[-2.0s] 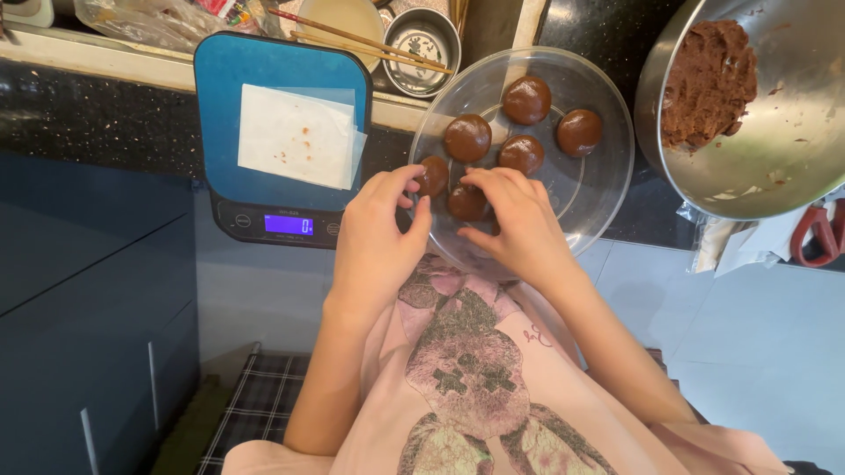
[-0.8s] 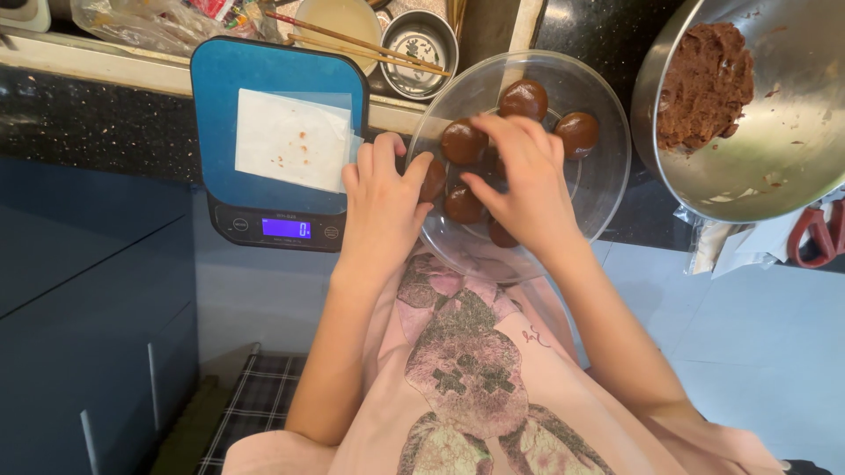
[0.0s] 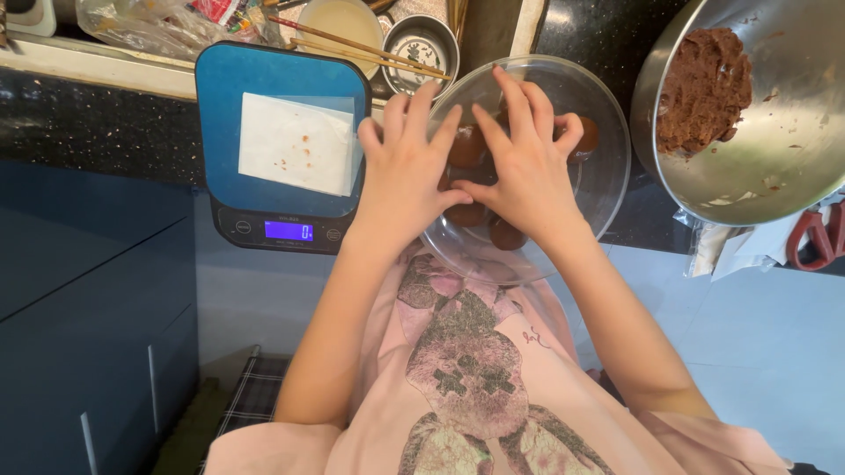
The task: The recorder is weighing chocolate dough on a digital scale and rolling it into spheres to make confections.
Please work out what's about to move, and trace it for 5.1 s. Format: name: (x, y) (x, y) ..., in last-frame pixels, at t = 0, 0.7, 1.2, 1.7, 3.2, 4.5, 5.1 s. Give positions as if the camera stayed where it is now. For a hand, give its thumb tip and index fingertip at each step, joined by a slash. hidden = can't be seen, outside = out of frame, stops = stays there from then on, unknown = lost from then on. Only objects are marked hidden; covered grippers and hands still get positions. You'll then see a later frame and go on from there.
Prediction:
glossy chocolate dough ball: (466, 146) (466, 149) (465, 149) (467, 144) (455, 124) (467, 116) (467, 116)
left hand: (467, 199)/(454, 110) (468, 218)/(462, 124) (470, 222)/(459, 125) (469, 224)/(457, 141) (451, 125)/(452, 104) (427, 135)/(451, 89) (424, 162)/(438, 114)
right hand: (462, 195)/(477, 111) (461, 190)/(474, 134) (458, 189)/(477, 114) (463, 185)/(470, 111) (470, 133)/(475, 61) (501, 135)/(505, 64) (510, 158)/(533, 77)

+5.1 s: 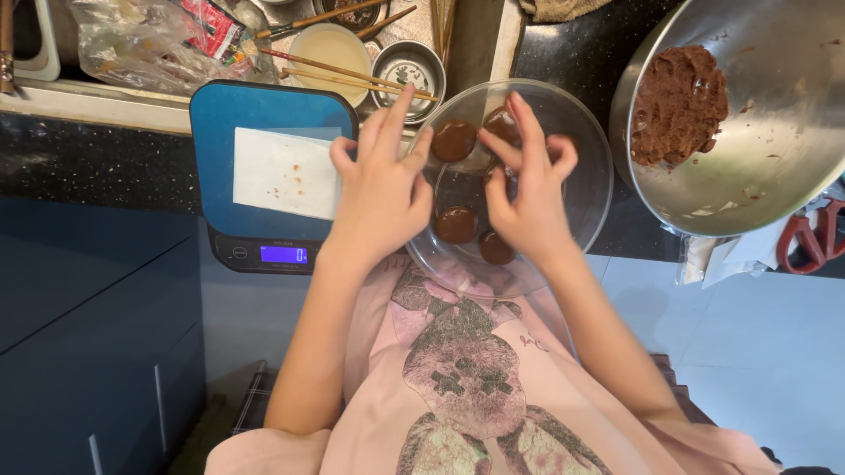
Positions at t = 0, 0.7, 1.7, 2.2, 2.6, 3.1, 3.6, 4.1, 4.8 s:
left hand: (415, 185)/(426, 139) (427, 238)/(428, 177) (570, 222)/(585, 176) (834, 116)/outside outside outside outside outside outside
right hand: (498, 178)/(515, 103) (452, 231)/(494, 162) (622, 226)/(660, 193) (706, 160)/(779, 56) (705, 163)/(755, 88) (714, 169)/(719, 139) (808, 123)/(789, 100) (708, 162)/(739, 98) (748, 129)/(771, 65)

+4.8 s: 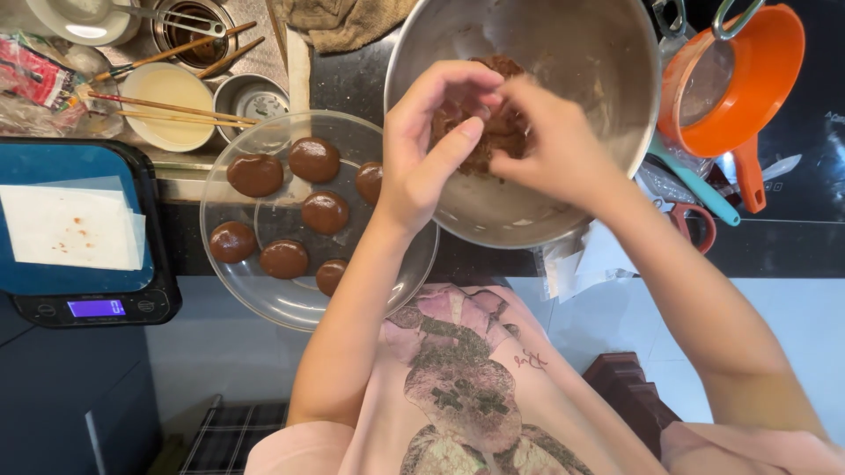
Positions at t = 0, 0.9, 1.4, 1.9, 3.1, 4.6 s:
portion of chocolate dough: hidden (208, 255) (136, 206) (148, 202) (148, 202) (88, 216)
left hand: (480, 126)/(489, 92) (75, 239)/(122, 221) outside outside (436, 205)/(447, 177) outside
right hand: (498, 156)/(495, 93) (152, 324)/(114, 275) (59, 249)/outside (60, 249)/(3, 204) (504, 144)/(513, 80) (84, 234)/(58, 215)

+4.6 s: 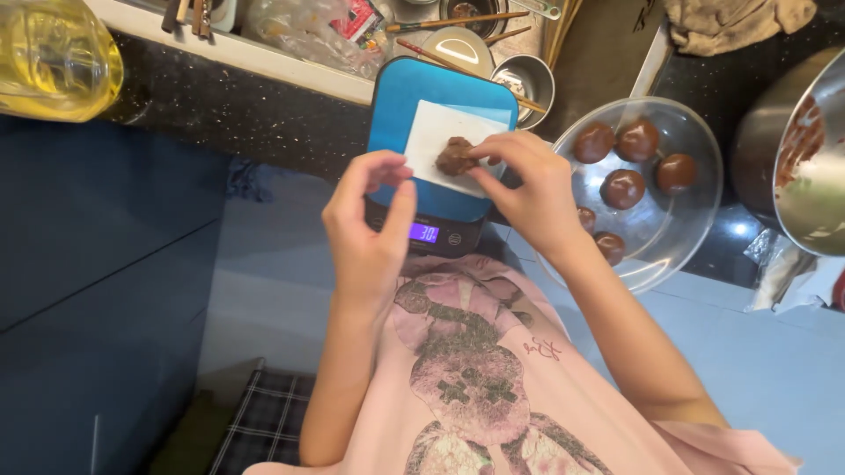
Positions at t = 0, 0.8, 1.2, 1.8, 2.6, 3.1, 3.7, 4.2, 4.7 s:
portion of chocolate dough: (457, 156) (464, 160) (464, 160) (470, 161) (460, 158) (459, 163) (473, 164) (450, 162) (453, 160)
left hand: (404, 181)/(398, 161) (400, 175)/(391, 150) (401, 182)/(397, 157) (479, 181)/(487, 156) (470, 185)/(474, 157) (466, 187)/(468, 166) (457, 213)/(455, 181) (450, 191)/(449, 163) (460, 177)/(458, 164)
right hand: (471, 172)/(477, 150) (509, 183)/(511, 136) (490, 194)/(488, 143) (494, 179)/(491, 158) (481, 176)/(486, 163) (519, 170)/(526, 160) (543, 196)/(552, 181) (468, 169)/(471, 161) (466, 166)/(470, 153)

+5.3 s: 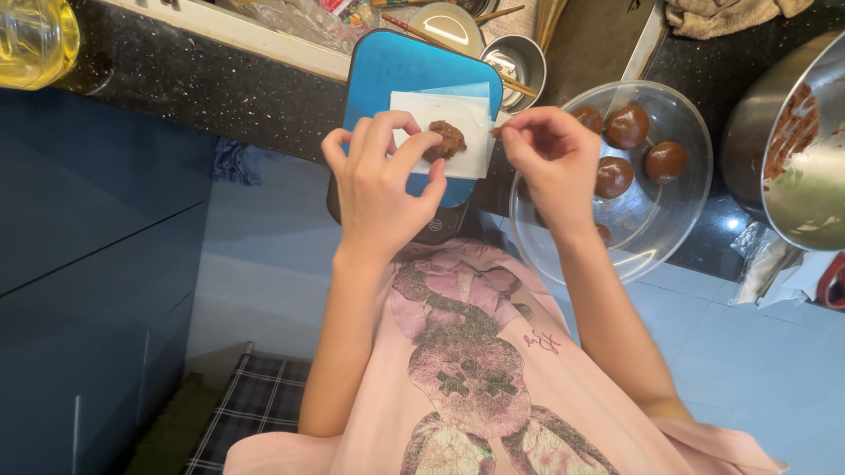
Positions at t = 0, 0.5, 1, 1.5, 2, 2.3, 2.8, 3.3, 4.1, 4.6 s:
portion of chocolate dough: (445, 140) (433, 144) (433, 144) (433, 144) (433, 144) (433, 144) (491, 134) (572, 218) (693, 278) (690, 294)
left hand: (442, 166)/(437, 144) (412, 168)/(409, 141) (576, 196)/(588, 168) (776, 214)/(804, 193) (707, 204)/(733, 176) (477, 191)/(477, 155) (416, 180)/(429, 152) (527, 173)/(539, 114) (723, 203)/(705, 168) (739, 236)/(687, 176)
right hand: (506, 132)/(510, 126) (529, 154)/(533, 146) (720, 194)/(741, 184) (789, 163)/(805, 131) (812, 191)/(841, 160) (541, 191)/(548, 152) (479, 150)/(485, 107) (621, 182)/(587, 171) outside outside/(755, 206)

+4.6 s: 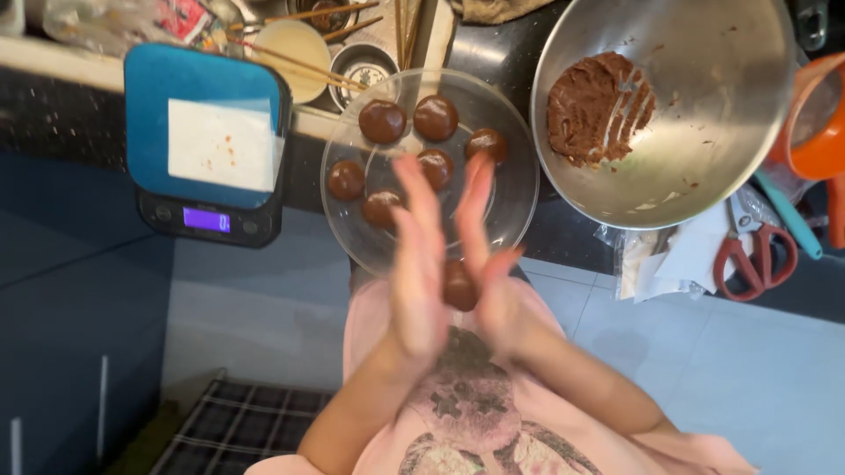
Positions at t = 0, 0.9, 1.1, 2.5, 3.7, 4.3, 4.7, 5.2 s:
portion of chocolate dough: (459, 285) (458, 289) (441, 293) (421, 301) hidden (442, 293) (445, 293) (441, 285)
left hand: (393, 211)/(401, 157) (389, 231)/(380, 173) (364, 227)/(378, 176) (344, 231)/(340, 168) (401, 231)/(476, 194) (392, 222)/(464, 187) (393, 212)/(473, 192) (382, 204)/(462, 180)
right hand: (492, 272)/(460, 181) (549, 224)/(489, 138) (451, 264)/(438, 186) (514, 278)/(445, 193) (401, 366)/(382, 242) (424, 330)/(411, 209) (540, 272)/(459, 194) (545, 315)/(442, 232)

